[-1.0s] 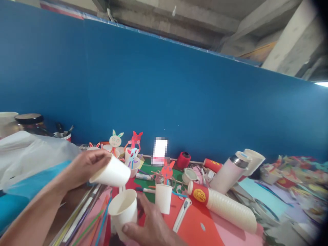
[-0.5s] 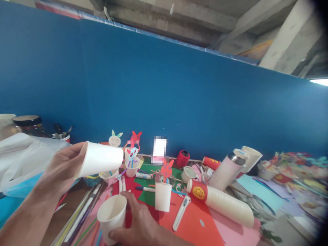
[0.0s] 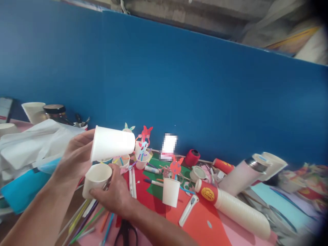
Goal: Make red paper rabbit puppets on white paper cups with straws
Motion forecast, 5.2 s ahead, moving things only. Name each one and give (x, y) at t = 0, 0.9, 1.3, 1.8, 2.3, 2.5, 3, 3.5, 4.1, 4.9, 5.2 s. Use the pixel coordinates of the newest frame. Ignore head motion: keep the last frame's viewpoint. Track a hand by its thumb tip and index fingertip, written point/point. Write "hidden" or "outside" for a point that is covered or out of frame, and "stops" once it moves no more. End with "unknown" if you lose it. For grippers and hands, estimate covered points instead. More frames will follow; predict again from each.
white paper cup: (113, 144) (142, 187) (152, 201) (148, 202) (141, 194) (140, 194) (142, 194) (142, 192) (144, 189) (129, 168) (118, 171)
right hand: (91, 195)/(107, 167) (144, 214)/(145, 201) (149, 220)/(148, 193) (142, 220)/(148, 196) (144, 220)/(147, 198) (146, 218)/(148, 204) (148, 221)/(145, 219) (148, 224)/(145, 224) (147, 224)/(144, 224) (146, 232)/(140, 228) (146, 235)/(138, 236)

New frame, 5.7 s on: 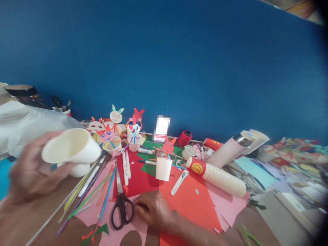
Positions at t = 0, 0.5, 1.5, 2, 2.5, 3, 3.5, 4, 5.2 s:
white paper cup: (85, 153) (59, 150) (72, 160) stops
red rabbit puppet cup with straws: (163, 169) (163, 169) (163, 169) (164, 168) (165, 169) (154, 172) (149, 175) (146, 177) (141, 172)
right hand: (139, 207)/(133, 210) (139, 208)/(134, 213) (158, 201)/(157, 202) (202, 184)/(200, 188) (203, 190)/(201, 190) (201, 189)/(199, 191) (200, 187)/(200, 190) (201, 192)/(199, 192) (172, 165)/(172, 165)

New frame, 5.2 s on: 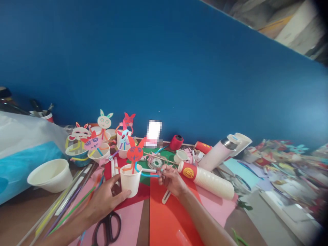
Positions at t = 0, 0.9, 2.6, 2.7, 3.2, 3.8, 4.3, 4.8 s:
right hand: (163, 171)/(163, 171) (163, 169)/(162, 172) (155, 178)/(155, 179) (155, 177)/(155, 179) (154, 180)/(153, 182) (160, 178)/(156, 181) (170, 180)/(171, 184) (166, 178)/(168, 181)

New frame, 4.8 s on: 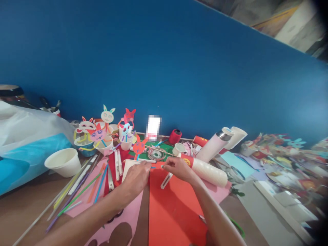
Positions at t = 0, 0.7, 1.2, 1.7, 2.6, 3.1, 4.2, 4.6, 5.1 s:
right hand: (164, 166)/(166, 169) (157, 165)/(160, 170) (156, 164)/(156, 169) (156, 165)/(156, 169) (155, 166)/(155, 169) (154, 167)/(151, 163) (159, 161)/(159, 161) (159, 162)/(158, 163) (157, 165)/(157, 167)

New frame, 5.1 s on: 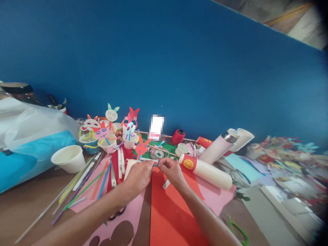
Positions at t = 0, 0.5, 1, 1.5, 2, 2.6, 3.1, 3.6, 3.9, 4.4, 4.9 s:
red rabbit puppet cup with straws: (130, 167) (131, 168) (130, 169) (130, 169) (130, 168) (141, 166) (139, 166) stops
left hand: (150, 167)/(153, 170) (151, 168)/(153, 171) (154, 168)/(152, 174) (152, 169)/(152, 174) (153, 169)/(156, 169) (132, 165)/(135, 168) (139, 165)/(142, 154) (138, 165)/(141, 157) stops
right hand: (160, 165)/(160, 167) (160, 166)/(157, 166) (160, 168)/(156, 165) (163, 162)/(159, 165) (157, 168)/(157, 174) (164, 160)/(163, 166) (163, 160)/(163, 167) (165, 157)/(161, 166) (161, 160)/(160, 164) (162, 159)/(158, 162) (164, 157)/(159, 161)

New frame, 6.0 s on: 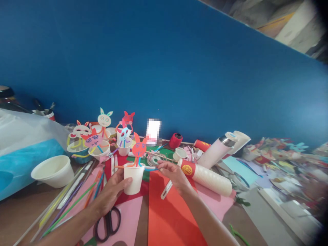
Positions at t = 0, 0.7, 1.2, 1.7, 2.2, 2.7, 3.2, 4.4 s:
right hand: (160, 169)/(159, 168) (159, 168)/(158, 167) (160, 167)/(158, 167) (160, 166)/(159, 168) (164, 163)/(159, 165) (162, 165)/(161, 165) (160, 167)/(163, 165) (172, 158)/(170, 157)

